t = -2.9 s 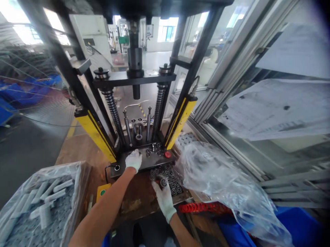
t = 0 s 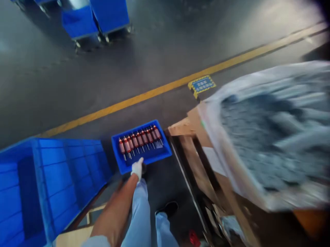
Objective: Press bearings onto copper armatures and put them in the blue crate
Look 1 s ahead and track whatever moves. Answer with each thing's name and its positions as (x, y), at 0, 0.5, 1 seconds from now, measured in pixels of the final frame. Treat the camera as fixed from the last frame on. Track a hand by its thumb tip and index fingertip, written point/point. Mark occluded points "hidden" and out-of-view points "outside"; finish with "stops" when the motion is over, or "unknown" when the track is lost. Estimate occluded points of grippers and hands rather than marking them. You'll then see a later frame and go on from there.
left hand: (145, 158)/(146, 164) (133, 149)/(133, 151) unknown

